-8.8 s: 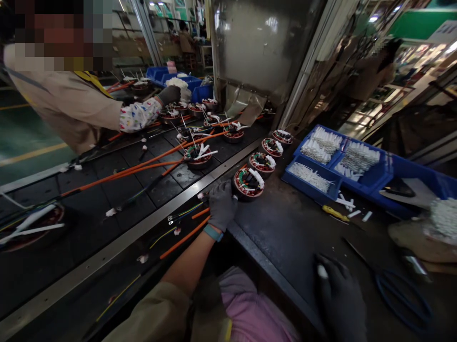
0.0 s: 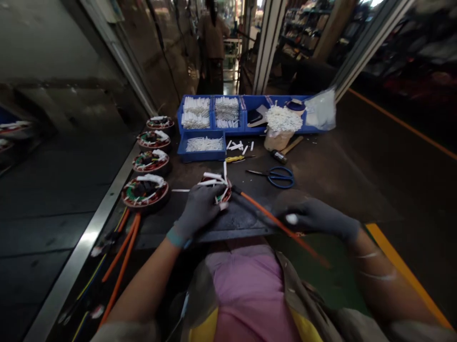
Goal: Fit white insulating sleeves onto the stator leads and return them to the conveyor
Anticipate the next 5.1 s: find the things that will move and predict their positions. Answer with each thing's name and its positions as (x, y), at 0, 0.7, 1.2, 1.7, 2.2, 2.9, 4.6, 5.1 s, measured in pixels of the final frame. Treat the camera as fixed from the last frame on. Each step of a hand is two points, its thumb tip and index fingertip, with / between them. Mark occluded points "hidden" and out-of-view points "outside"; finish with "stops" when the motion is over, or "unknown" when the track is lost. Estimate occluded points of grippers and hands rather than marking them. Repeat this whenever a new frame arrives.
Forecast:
copper-wound stator with orange cable: (216, 191) (208, 199) (208, 199) (210, 199) (210, 199) (207, 198) (206, 201) (212, 194)
white cable tie: hidden hidden (282, 122) (232, 225) (226, 221) (216, 203) hidden hidden
left hand: (227, 202)/(227, 187) (218, 210)/(219, 204) (219, 210)/(219, 205) (209, 203)/(215, 204) (212, 203)/(217, 204) (210, 205)/(215, 200) (199, 198)/(200, 189) (207, 190)/(223, 186)
right hand: (286, 214)/(287, 212) (281, 123)/(282, 119) (287, 109)/(286, 111) (251, 237)/(249, 235) (234, 232)/(230, 229) (216, 209)/(219, 207) (239, 212)/(235, 213) (160, 270)/(157, 271)

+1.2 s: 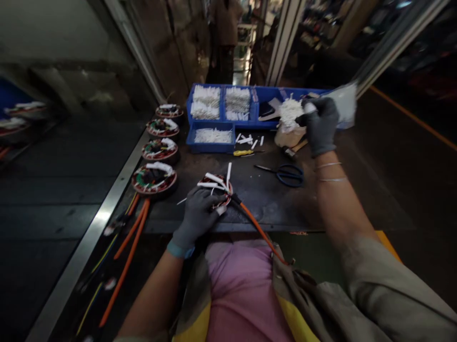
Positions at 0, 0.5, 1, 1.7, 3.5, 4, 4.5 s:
white cable tie: (298, 116) (240, 219) (233, 214) (224, 195) hidden hidden hidden
left hand: (226, 202)/(226, 197) (216, 195)/(222, 196) (220, 195)/(223, 197) (217, 197)/(223, 192) (207, 189)/(208, 180) (215, 182)/(231, 179) (230, 203)/(224, 189)
right hand: (307, 101)/(304, 104) (259, 232)/(257, 229) (241, 226)/(237, 222) (224, 201)/(226, 199) (246, 206)/(242, 207) (169, 256)/(166, 256) (251, 132)/(257, 139)

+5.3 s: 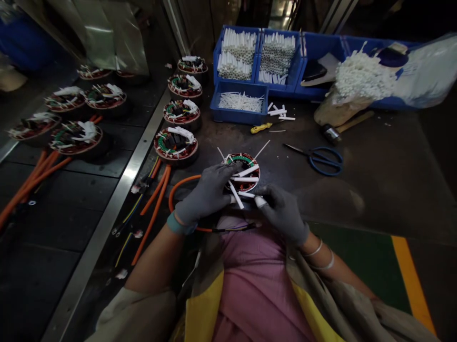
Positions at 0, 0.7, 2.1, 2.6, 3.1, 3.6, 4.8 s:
white insulating sleeve: (246, 195) (243, 195) (240, 194) (237, 195) (232, 192) (238, 192) (237, 193)
left hand: (240, 195)/(245, 166) (235, 190)/(242, 170) (243, 195)/(242, 181) (242, 190)/(239, 183) (236, 190)/(237, 180) (240, 189)/(234, 183) (230, 197)/(234, 184)
right hand: (261, 197)/(257, 196) (248, 201)/(244, 196) (251, 196)/(235, 176) (244, 192)/(243, 185) (254, 191)/(242, 173) (248, 190)/(242, 177) (236, 208)/(241, 215)

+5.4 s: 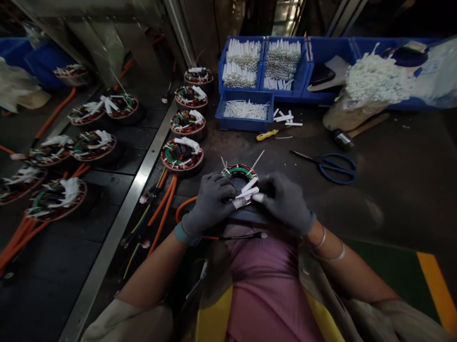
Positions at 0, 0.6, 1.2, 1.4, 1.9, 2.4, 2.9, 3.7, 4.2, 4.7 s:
white cable tie: hidden hidden hidden (385, 69) (323, 144) (263, 216) (266, 217) (250, 196) (253, 189) (249, 188)
left hand: (247, 199)/(238, 198) (251, 197)/(251, 193) (249, 191)/(245, 196) (248, 189)/(244, 180) (251, 188)/(252, 182) (253, 190)/(253, 181) (253, 190)/(254, 179) (251, 190)/(252, 179) (251, 191)/(250, 180) (250, 193)/(251, 183)
right hand: (253, 192)/(255, 186) (256, 195)/(255, 183) (292, 150)/(289, 146) (360, 94)/(374, 78) (326, 158)/(322, 154) (279, 256)/(271, 251) (287, 249)/(278, 246) (261, 208)/(254, 206) (264, 192)/(255, 185) (255, 187)/(248, 183)

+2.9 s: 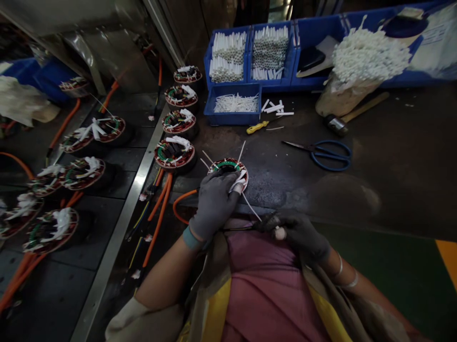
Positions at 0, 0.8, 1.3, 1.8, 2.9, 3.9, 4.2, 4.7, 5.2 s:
white cable tie: (252, 208) (236, 189) (240, 182) (237, 181) hidden hidden hidden hidden hidden
white cable tie: hidden hidden hidden hidden hidden (306, 121) (264, 176) (251, 206) (239, 196)
left hand: (241, 182)/(243, 172) (239, 183)/(241, 173) (239, 184)/(238, 173) (238, 186)/(240, 176) (247, 178)/(239, 173) (230, 171)/(234, 167) (233, 189)/(234, 181) (221, 180)/(230, 175) (231, 194)/(229, 168)
right hand: (270, 237)/(263, 235) (247, 200)/(241, 198) (249, 183)/(240, 177) (241, 180)/(235, 177) (272, 152)/(271, 153) (342, 105)/(341, 105) (290, 193)/(290, 192) (273, 224)/(269, 226) (250, 199)/(246, 199)

